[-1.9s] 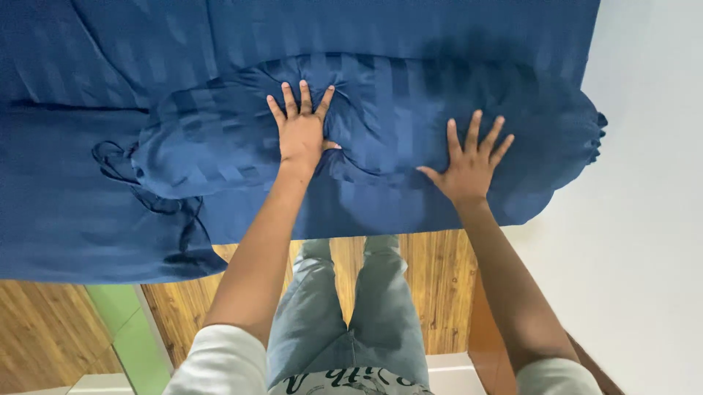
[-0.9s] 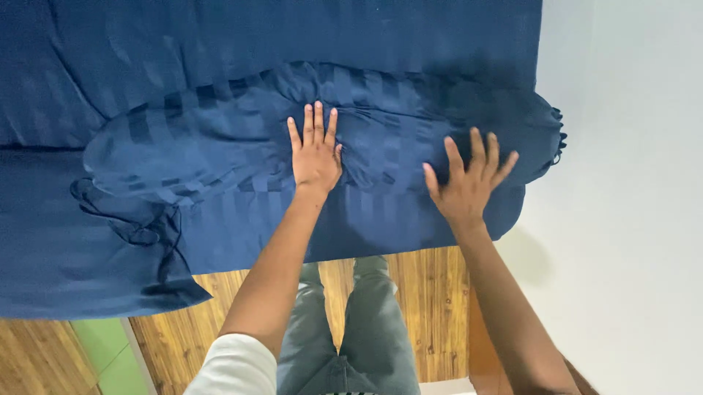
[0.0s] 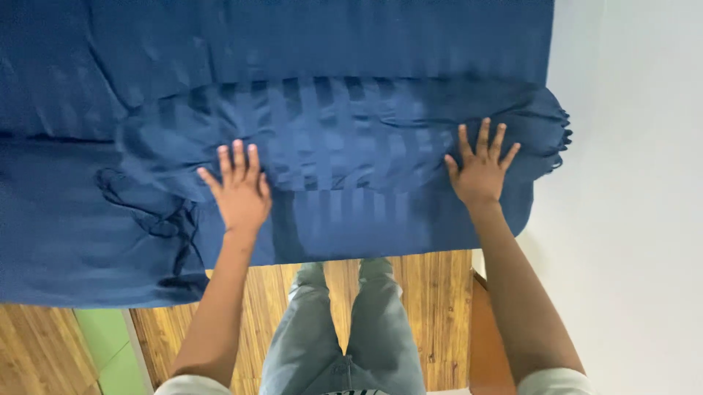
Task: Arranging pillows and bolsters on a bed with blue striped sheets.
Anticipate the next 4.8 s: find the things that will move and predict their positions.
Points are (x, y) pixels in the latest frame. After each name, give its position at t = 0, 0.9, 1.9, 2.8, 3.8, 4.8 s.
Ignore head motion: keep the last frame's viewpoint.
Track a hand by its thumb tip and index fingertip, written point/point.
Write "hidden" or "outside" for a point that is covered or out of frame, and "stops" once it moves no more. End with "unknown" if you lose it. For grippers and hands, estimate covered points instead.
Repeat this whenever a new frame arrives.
blue striped bolster: (346, 134) (345, 121) (395, 169) hidden hidden hidden
left hand: (262, 175)/(250, 146) (145, 135)/(128, 138) (193, 82)/outside unknown
right hand: (446, 157)/(463, 127) (352, 154)/(364, 119) (446, 202)/(477, 166) unknown

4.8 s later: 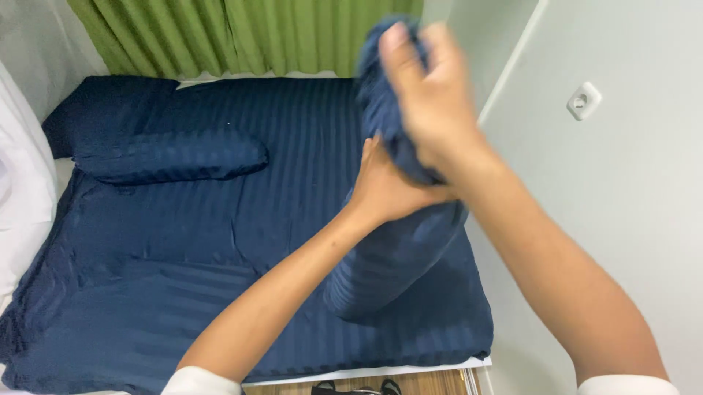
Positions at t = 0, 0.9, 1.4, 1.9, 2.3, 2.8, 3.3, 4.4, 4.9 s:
blue striped bolster: (404, 225) (386, 224) (378, 239) (366, 236) (380, 236) (381, 240) (370, 240) (378, 251) (390, 241)
left hand: (455, 190)/(409, 111) (408, 154)/(399, 144) (410, 172)/(409, 153) (370, 163)/(378, 151) (394, 170)/(383, 144) (402, 250)/(376, 149) (387, 225)/(372, 149) (396, 180)/(384, 195) (383, 203)/(369, 165)
right hand: (389, 40)/(394, 51) (397, 76)/(393, 73) (389, 82)/(396, 74) (392, 133)/(358, 95) (394, 147)/(389, 141) (398, 150)/(389, 146) (377, 251)/(412, 169) (384, 266)/(396, 175) (387, 204)/(413, 164)

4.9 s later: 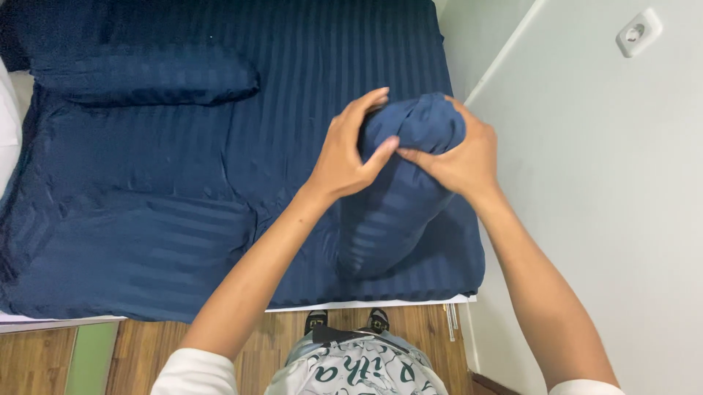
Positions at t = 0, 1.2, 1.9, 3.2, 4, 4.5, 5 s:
blue striped bolster: (398, 192) (409, 218) (370, 254) (362, 254) (398, 229) (404, 187) (402, 180)
left hand: (393, 149)/(380, 101) (282, 244)/(275, 219) (293, 270)/(282, 256) (295, 261)/(268, 260) (287, 218)/(273, 233) (270, 155)/(258, 172) (256, 147)/(244, 165)
right hand: (398, 151)/(432, 103) (525, 183)/(505, 186) (459, 234)/(466, 250) (436, 237)/(451, 244) (496, 222)/(500, 226) (526, 191)/(527, 196) (528, 184)/(530, 187)

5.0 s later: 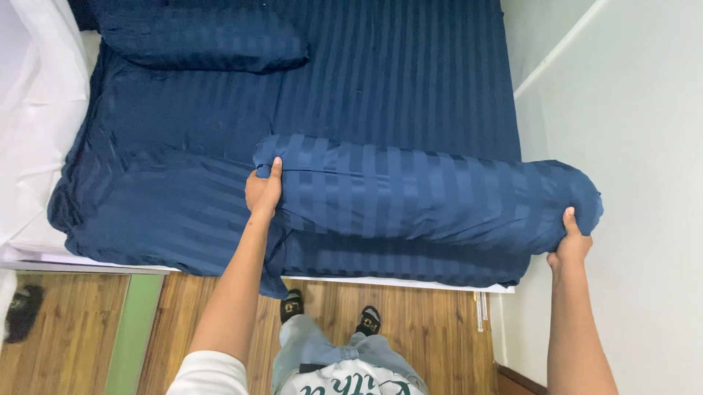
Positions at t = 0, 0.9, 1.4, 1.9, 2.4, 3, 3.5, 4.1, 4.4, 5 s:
blue striped bolster: (424, 195) (382, 182) (372, 181) (366, 179) (340, 171) (325, 158) (328, 146) (323, 148) (315, 134) (307, 105)
left hand: (278, 159)/(269, 173) (235, 142)/(229, 156) (224, 142)/(218, 157) (216, 139)/(212, 154) (196, 125)/(193, 138) (187, 121)/(186, 137) (192, 133)/(186, 146) (186, 128)/(170, 141) (186, 107)/(174, 117) (206, 97)/(179, 91)
right hand: (568, 208)/(571, 207) (520, 199)/(528, 201) (506, 195)/(513, 198) (497, 193)/(505, 195) (469, 194)/(481, 193) (442, 172)/(454, 173) (435, 144)/(444, 147) (426, 146)/(431, 146) (417, 141)/(422, 142) (397, 117)/(411, 119)

